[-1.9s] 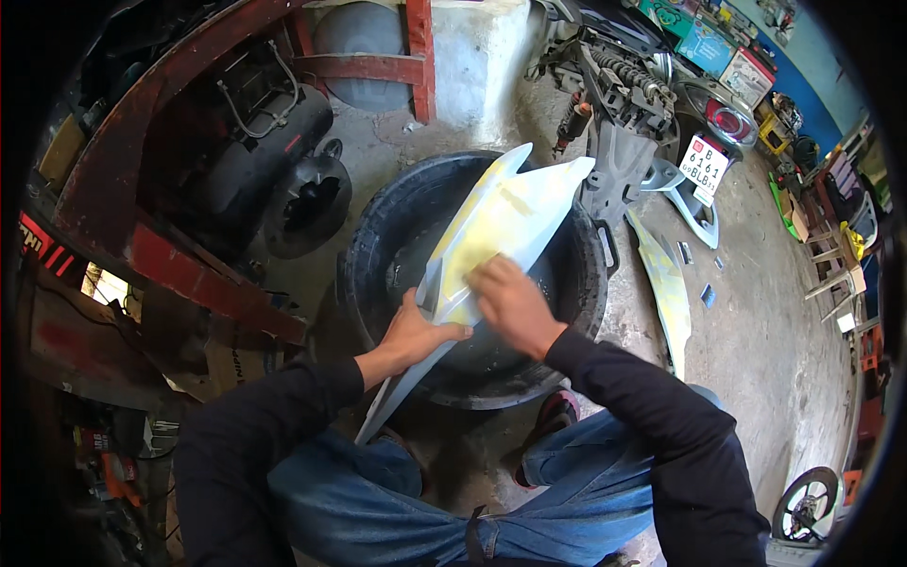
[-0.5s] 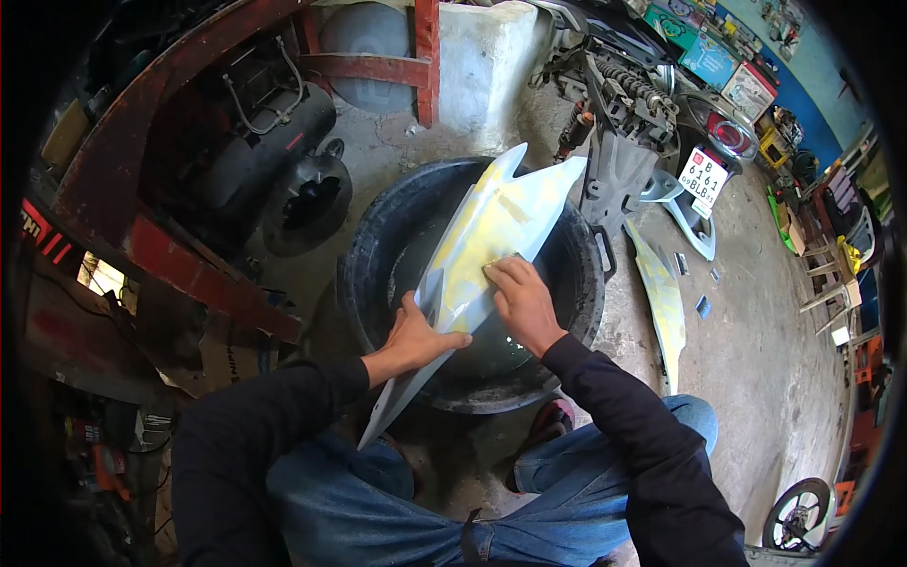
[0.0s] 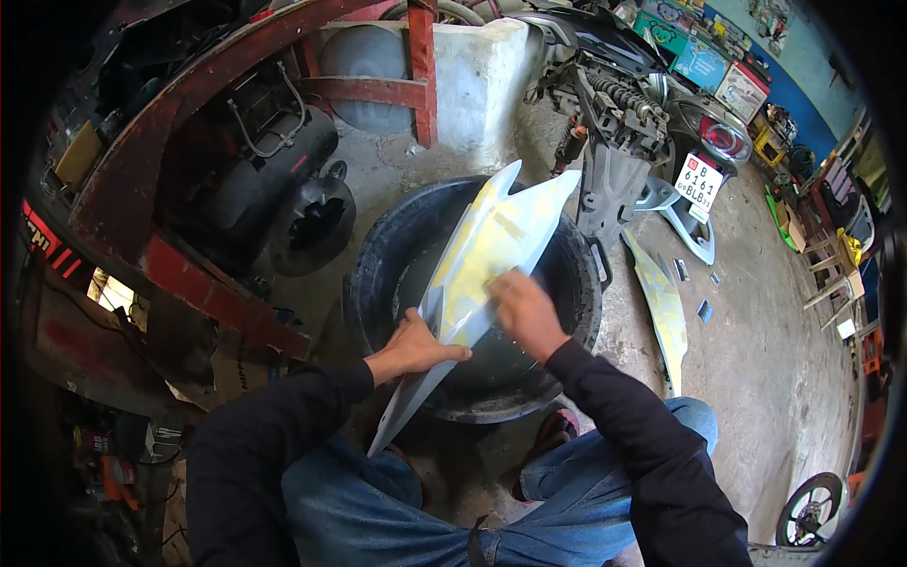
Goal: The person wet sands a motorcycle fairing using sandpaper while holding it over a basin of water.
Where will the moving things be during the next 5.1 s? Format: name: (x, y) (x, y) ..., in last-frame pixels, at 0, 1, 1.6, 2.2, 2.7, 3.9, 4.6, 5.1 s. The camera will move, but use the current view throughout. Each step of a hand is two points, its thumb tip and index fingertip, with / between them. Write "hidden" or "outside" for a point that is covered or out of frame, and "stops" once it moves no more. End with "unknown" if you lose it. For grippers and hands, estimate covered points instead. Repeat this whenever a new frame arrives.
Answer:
small dark piece of sandpaper: (493, 286) (477, 299) (478, 293) (490, 267) (490, 268) (486, 273) stops
left hand: (465, 354)/(410, 308) (463, 355)/(420, 290) (466, 353)/(425, 290) (475, 340)/(435, 283) (471, 335)/(428, 268) (474, 329)/(435, 257) (465, 328)/(426, 254) (464, 330)/(426, 257)
right hand: (504, 307)/(491, 284) (470, 342)/(455, 317) (473, 336)/(457, 316) (492, 305)/(475, 282) (500, 303)/(479, 278) (494, 311)/(473, 292) (486, 321)/(460, 297) (484, 315)/(461, 290)

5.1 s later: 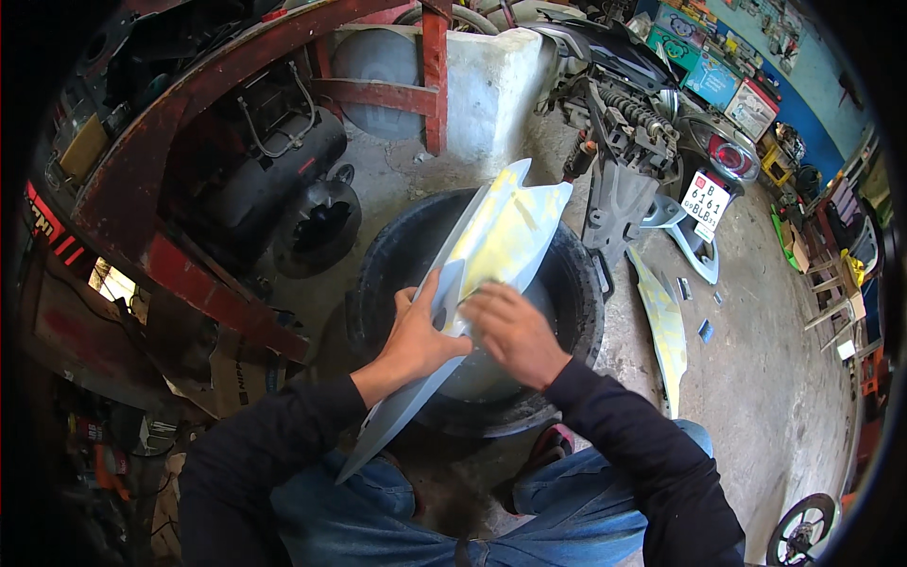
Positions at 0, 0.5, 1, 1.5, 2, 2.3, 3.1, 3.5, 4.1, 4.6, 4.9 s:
small dark piece of sandpaper: (485, 285) (489, 285) (492, 281) (492, 275) (493, 274) (502, 268) (497, 275) (501, 266) (484, 290) (485, 282) (496, 272)
right hand: (486, 330)/(464, 304) (480, 336)/(466, 311) (492, 325)/(469, 296) (499, 317)/(476, 290) (493, 316)/(477, 291) (499, 302)/(485, 278) (497, 314)/(480, 289) (493, 317)/(478, 289) (485, 333)/(467, 307) (487, 328)/(464, 304) (490, 319)/(471, 295)

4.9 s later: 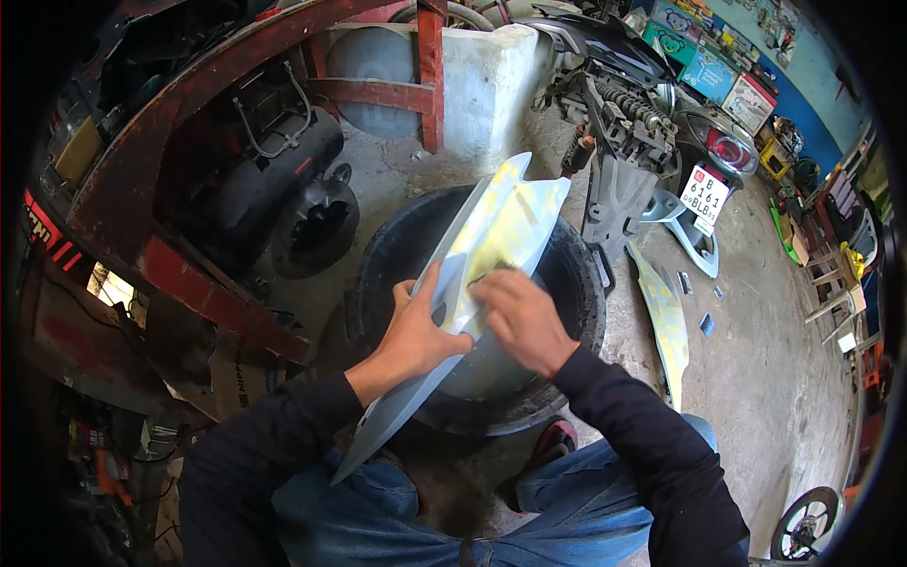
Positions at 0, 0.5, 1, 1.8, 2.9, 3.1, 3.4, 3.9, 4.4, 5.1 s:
right hand: (489, 318)/(470, 293) (494, 311)/(476, 287) (496, 299)/(485, 279) (488, 314)/(476, 293) (491, 316)/(478, 296) (489, 316)/(478, 295) (495, 307)/(484, 287) (496, 309)/(482, 290) (489, 311)/(478, 291) (492, 303)/(481, 285)

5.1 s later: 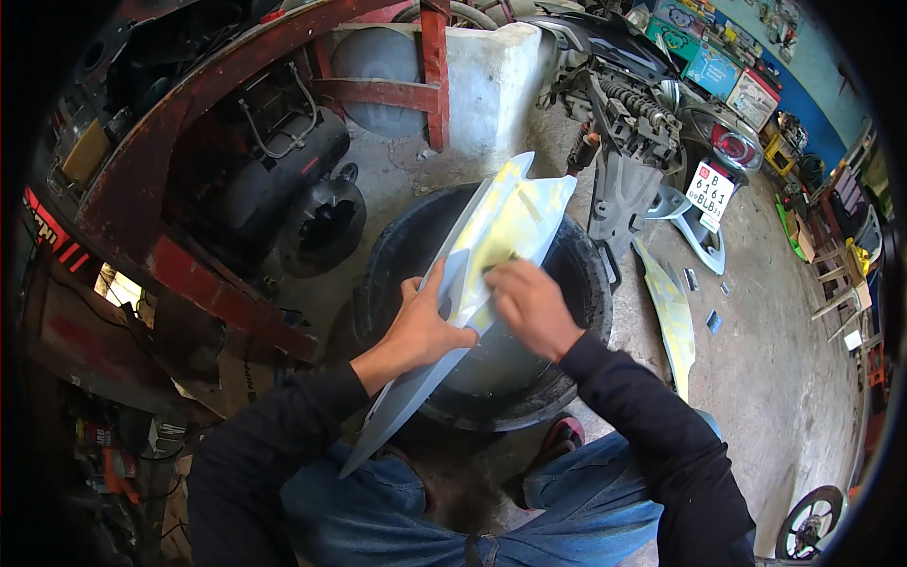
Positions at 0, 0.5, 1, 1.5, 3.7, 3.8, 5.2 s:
small dark piece of sandpaper: (503, 261) (489, 277) (483, 284) (483, 282) (495, 270) (504, 262) (498, 267)
right hand: (498, 300)/(487, 282) (490, 312)/(476, 291) (483, 324)/(470, 306) (486, 323)/(472, 302) (497, 304)/(486, 285) (497, 303)/(486, 284) (490, 312)/(478, 293)

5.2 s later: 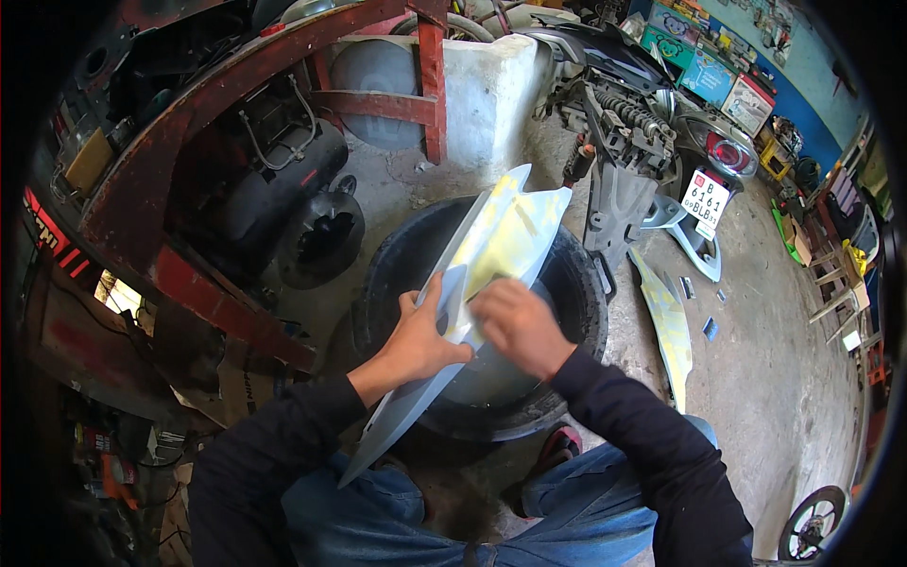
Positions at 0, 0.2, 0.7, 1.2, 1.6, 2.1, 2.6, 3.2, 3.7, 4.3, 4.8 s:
small dark piece of sandpaper: (495, 279) (481, 292) (487, 288) (492, 284) (485, 291) (482, 293) (478, 298) (508, 271) (502, 270) (481, 293) (480, 294)
right hand: (487, 324)/(475, 305) (477, 339)/(462, 323) (481, 335)/(464, 316) (486, 327)/(474, 307) (483, 327)/(469, 308) (482, 329)/(468, 313) (475, 342)/(462, 326) (492, 316)/(481, 301) (498, 304)/(483, 290) (477, 337)/(459, 322) (474, 342)/(462, 326)

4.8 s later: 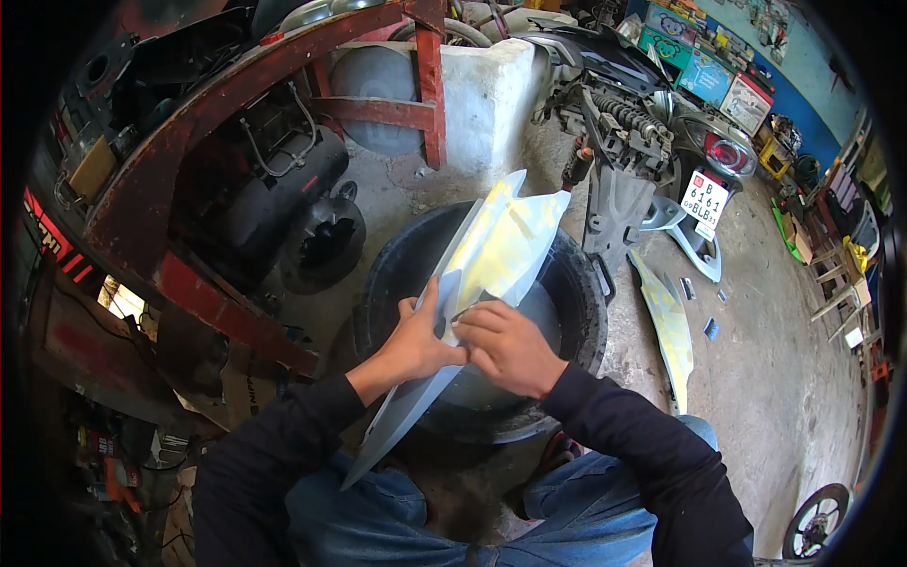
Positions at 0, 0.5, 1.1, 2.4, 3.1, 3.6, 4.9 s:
small dark piece of sandpaper: (480, 298) (480, 299) (504, 280) (491, 288) (508, 276) (521, 267) (493, 292)
right hand: (474, 344)/(462, 329) (473, 345)/(458, 331) (492, 322)/(481, 308) (483, 325)/(469, 312) (497, 309)/(488, 293) (518, 291)/(509, 279) (487, 321)/(479, 307)

